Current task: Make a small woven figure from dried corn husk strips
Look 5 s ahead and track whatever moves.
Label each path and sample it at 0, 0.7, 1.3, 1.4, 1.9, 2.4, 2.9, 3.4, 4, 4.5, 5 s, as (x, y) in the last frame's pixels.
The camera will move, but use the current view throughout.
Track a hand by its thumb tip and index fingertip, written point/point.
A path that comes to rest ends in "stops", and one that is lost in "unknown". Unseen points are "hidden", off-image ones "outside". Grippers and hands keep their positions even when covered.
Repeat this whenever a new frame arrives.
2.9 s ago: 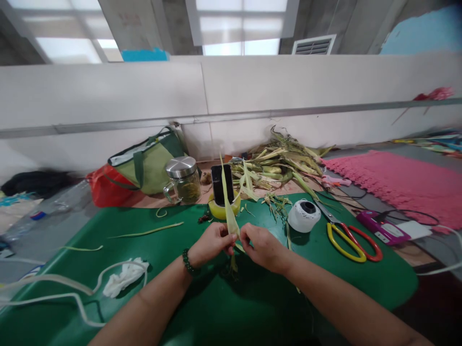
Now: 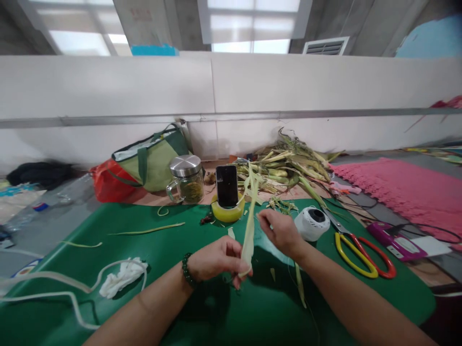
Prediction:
pale green corn husk strip: (250, 229) (227, 209) (242, 207) (242, 208) (238, 206) (238, 209) (213, 213) (207, 232) (230, 229) (213, 243) (221, 248)
scissors with yellow and red handles: (351, 243) (351, 243) (351, 243) (351, 243) (351, 243) (351, 243) (351, 243) (343, 234) (355, 301) (320, 293) (314, 288)
left hand: (249, 269)/(247, 276) (247, 234)/(242, 239) (248, 231)/(246, 234) (247, 231)/(246, 234) (252, 237)/(249, 230) (248, 236)/(246, 226) (248, 232)/(242, 231) (262, 230)/(247, 232) (291, 223)/(272, 221) (296, 231)/(273, 229) (296, 232)/(273, 234)
right hand: (262, 217)/(260, 223) (247, 241)/(240, 241) (244, 234)/(251, 238) (244, 234)/(251, 237) (245, 234)/(253, 232) (245, 239)/(243, 234) (291, 237)/(280, 230) (360, 253)/(354, 235) (340, 333)/(333, 275) (301, 324)/(298, 267) (286, 296)/(296, 270)

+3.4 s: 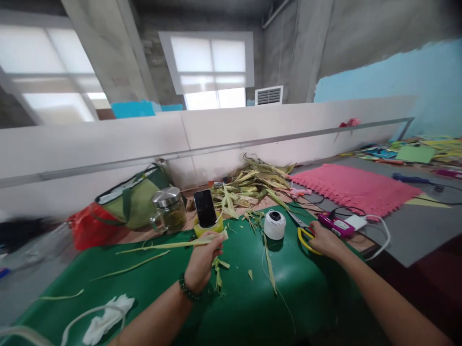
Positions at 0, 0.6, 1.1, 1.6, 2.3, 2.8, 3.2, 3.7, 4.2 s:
pale green corn husk strip: (188, 244) (204, 236) (191, 247) (196, 249) (198, 251) (208, 236) (197, 245) (205, 239) (215, 228)
scissors with yellow and red handles: (304, 231) (296, 269) (275, 272) (274, 271) (275, 273) (304, 231) (306, 238) (300, 241) (300, 241)
left hand: (229, 234)/(220, 239) (242, 222)/(234, 225) (240, 224)/(232, 229) (240, 225)/(232, 232) (244, 228)/(236, 235) (251, 233)/(242, 228) (234, 248)/(226, 250) (223, 256)/(220, 258) (222, 244)/(216, 248)
right hand: (316, 243)/(311, 230) (286, 293)/(282, 256) (263, 298)/(260, 258) (253, 282)/(263, 263) (262, 275)/(267, 275) (298, 234)/(304, 231) (307, 240)/(313, 241) (222, 260)/(220, 266) (219, 252)/(224, 258)

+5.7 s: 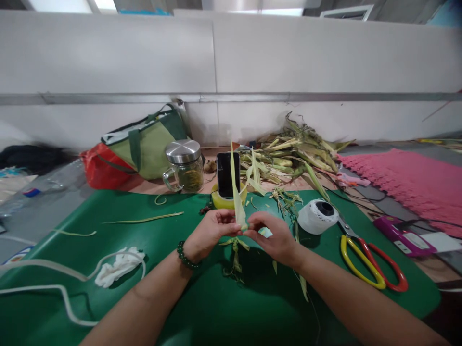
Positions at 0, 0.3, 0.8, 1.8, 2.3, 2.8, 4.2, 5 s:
pale green corn husk strip: (237, 199) (240, 201) (260, 202) (249, 195) (247, 195) (249, 200) (250, 199) (244, 195)
left hand: (249, 228)/(246, 220) (248, 229)/(245, 225) (249, 224)/(246, 219) (253, 228)/(250, 221) (252, 226)/(247, 227) (255, 226)/(248, 223) (252, 221)/(245, 229) (249, 218)/(241, 222)
right hand: (246, 228)/(246, 225) (247, 230)/(241, 233) (246, 225)/(245, 231) (248, 222)/(255, 224) (248, 220)/(258, 218) (249, 223)/(257, 214) (248, 221)/(253, 208) (249, 224)/(243, 226)

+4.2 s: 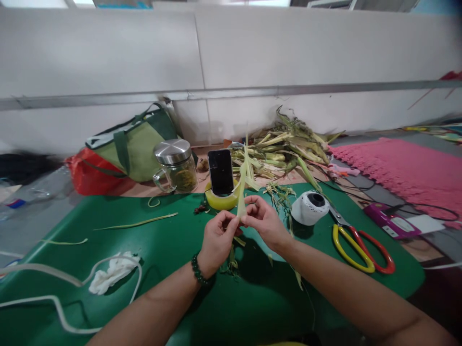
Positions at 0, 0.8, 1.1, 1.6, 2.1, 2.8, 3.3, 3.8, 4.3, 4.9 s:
pale green corn husk strip: (241, 196) (235, 192) (237, 195) (261, 201) (239, 194) (235, 195) (234, 195) (238, 192) stops
right hand: (240, 218)/(245, 204) (241, 220)/(236, 223) (240, 220)/(238, 226) (240, 220)/(245, 221) (239, 221)/(247, 212) (239, 219)/(247, 215) (239, 220)/(235, 223) (239, 219)/(247, 214) (240, 219)/(241, 208) (238, 219)/(242, 221)

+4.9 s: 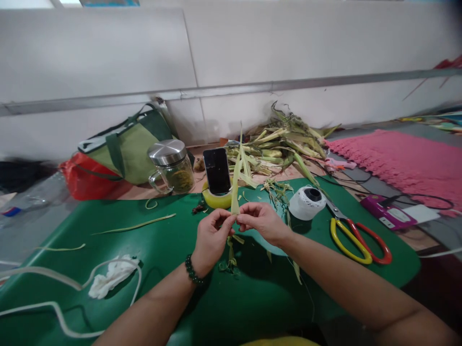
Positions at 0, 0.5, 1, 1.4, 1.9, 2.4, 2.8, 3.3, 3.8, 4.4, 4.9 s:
pale green corn husk strip: (235, 192) (234, 193) (237, 195) (230, 197) (230, 195) (231, 196) (225, 197) (227, 204) (229, 207) (232, 205) (228, 201)
left hand: (239, 216)/(233, 221) (236, 213)/(228, 224) (233, 212)/(233, 219) (237, 214)/(230, 220) (237, 215)/(231, 219) (243, 224)/(234, 223) (240, 220)/(232, 223) (240, 224)/(236, 236) (240, 224)/(235, 235) (243, 224)/(234, 234) (243, 220)/(240, 232)
right hand: (234, 218)/(239, 220) (232, 220)/(237, 221) (234, 214)/(239, 219) (234, 216)/(236, 218) (232, 218)/(238, 219) (234, 217)/(241, 222) (235, 221)/(237, 218) (233, 226)/(242, 226) (233, 227)/(246, 229) (233, 220)/(246, 227) (236, 228)/(239, 224)

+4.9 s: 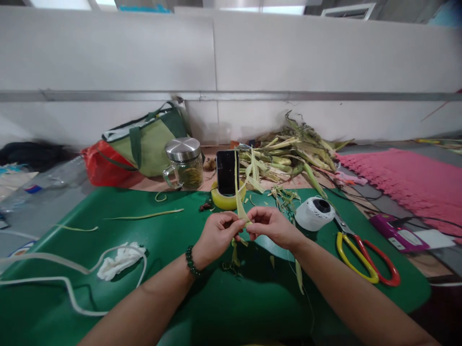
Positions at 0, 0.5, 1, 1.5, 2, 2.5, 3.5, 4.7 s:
pale green corn husk strip: (239, 201) (253, 198) (260, 201) (271, 223) (267, 211) (275, 227) (272, 241) (277, 213)
scissors with yellow and red handles: (352, 244) (352, 244) (352, 244) (352, 244) (352, 244) (352, 242) (364, 254) (364, 254)
left hand: (252, 221)/(248, 233) (254, 227)/(244, 226) (252, 223)/(242, 223) (249, 219)/(246, 221) (247, 221)/(236, 227) (256, 234)/(246, 235) (252, 228)/(252, 223) (261, 236)/(252, 236)
right hand: (245, 228)/(247, 225) (244, 220)/(251, 222) (243, 221)/(248, 225) (242, 217)/(246, 222) (359, 251)/(358, 250) (339, 254)/(336, 249) (249, 227)/(242, 227) (254, 237)/(256, 242)

